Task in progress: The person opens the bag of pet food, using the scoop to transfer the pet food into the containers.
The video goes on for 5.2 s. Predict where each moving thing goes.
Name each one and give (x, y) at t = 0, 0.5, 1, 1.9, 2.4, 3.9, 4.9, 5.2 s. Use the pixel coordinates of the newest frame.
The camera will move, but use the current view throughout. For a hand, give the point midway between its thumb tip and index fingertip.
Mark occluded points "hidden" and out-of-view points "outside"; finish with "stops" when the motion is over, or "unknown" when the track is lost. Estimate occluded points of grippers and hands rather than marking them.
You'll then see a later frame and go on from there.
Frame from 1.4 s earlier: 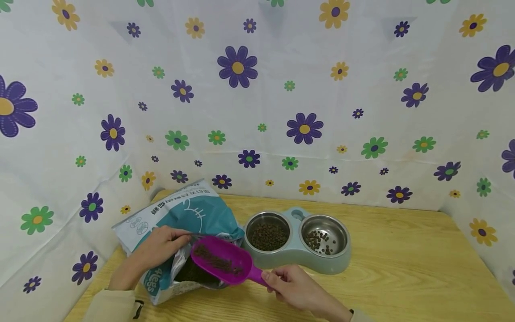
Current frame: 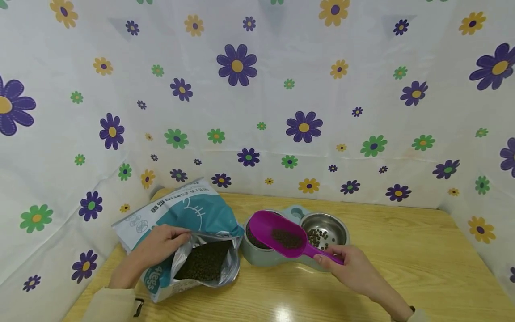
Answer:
purple plastic scoop: (286, 238) (330, 232) (346, 226) (345, 226) (345, 226) (242, 267) (225, 265) (225, 267)
right hand: (307, 256) (345, 250) (356, 246) (354, 249) (353, 246) (263, 278) (246, 268) (248, 269)

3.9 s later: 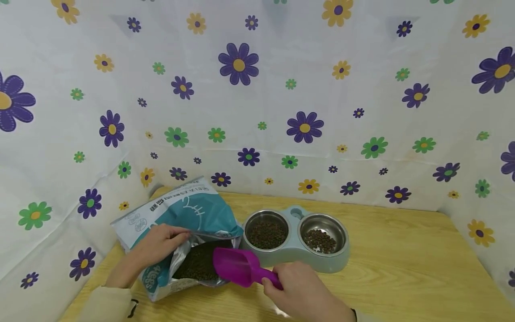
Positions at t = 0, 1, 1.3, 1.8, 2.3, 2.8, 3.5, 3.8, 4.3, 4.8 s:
purple plastic scoop: (241, 267) (224, 265) (224, 266) (228, 268) (227, 255) (241, 245) (306, 226) (332, 226) (342, 228) (342, 228)
right hand: (262, 278) (245, 268) (247, 269) (255, 273) (259, 268) (271, 260) (322, 245) (344, 245) (353, 246) (353, 247)

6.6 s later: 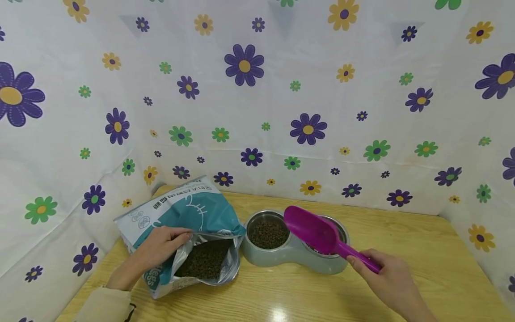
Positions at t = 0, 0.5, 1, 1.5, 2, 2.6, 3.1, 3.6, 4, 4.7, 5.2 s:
purple plastic scoop: (319, 233) (268, 266) (251, 265) (235, 262) (225, 261) (230, 267) (231, 268) (233, 252) (231, 250) (277, 236) (326, 229)
right hand: (336, 253) (291, 276) (267, 283) (244, 280) (242, 268) (248, 279) (256, 275) (262, 267) (261, 266) (298, 252) (339, 245)

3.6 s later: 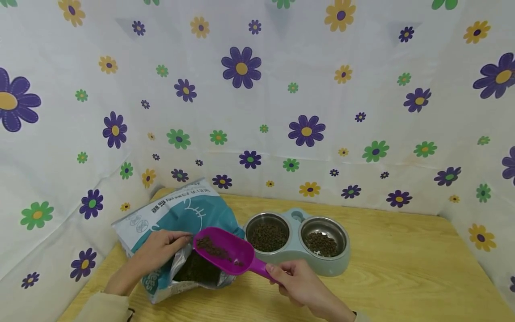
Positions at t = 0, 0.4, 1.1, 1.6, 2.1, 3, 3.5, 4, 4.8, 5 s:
purple plastic scoop: (231, 253) (229, 251) (275, 236) (325, 230) (342, 230) (344, 227) (324, 230) (274, 262) (241, 272) (236, 268)
right hand: (260, 268) (260, 267) (296, 253) (338, 246) (352, 245) (352, 246) (340, 250) (301, 272) (255, 286) (249, 284)

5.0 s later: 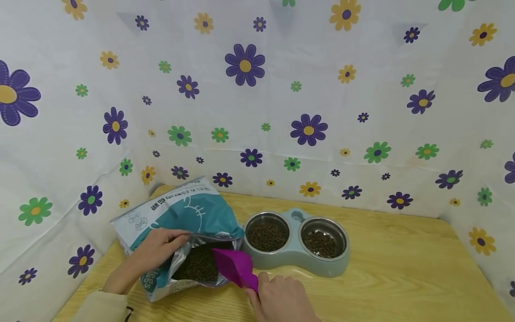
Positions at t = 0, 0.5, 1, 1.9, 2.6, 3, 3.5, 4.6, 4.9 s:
purple plastic scoop: (237, 267) (223, 267) (224, 267) (230, 262) (262, 236) (309, 225) (337, 229) (345, 233) (344, 231)
right hand: (249, 284) (242, 272) (249, 270) (263, 271) (289, 256) (326, 244) (352, 247) stops

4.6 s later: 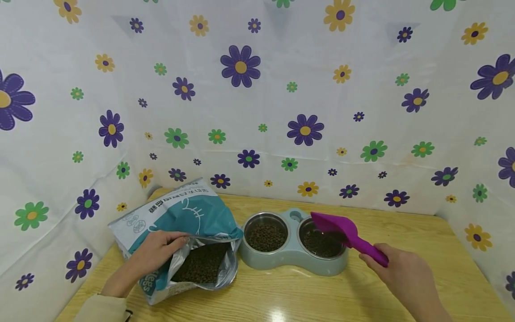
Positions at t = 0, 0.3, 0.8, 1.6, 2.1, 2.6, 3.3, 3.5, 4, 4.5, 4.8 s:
purple plastic scoop: (343, 232) (342, 230) (283, 260) (232, 264) (224, 266) (224, 268) (226, 271) (230, 270) (234, 254) (271, 236) (312, 224)
right hand: (352, 251) (351, 249) (310, 277) (243, 286) (240, 273) (246, 276) (252, 277) (258, 277) (263, 272) (292, 257) (326, 245)

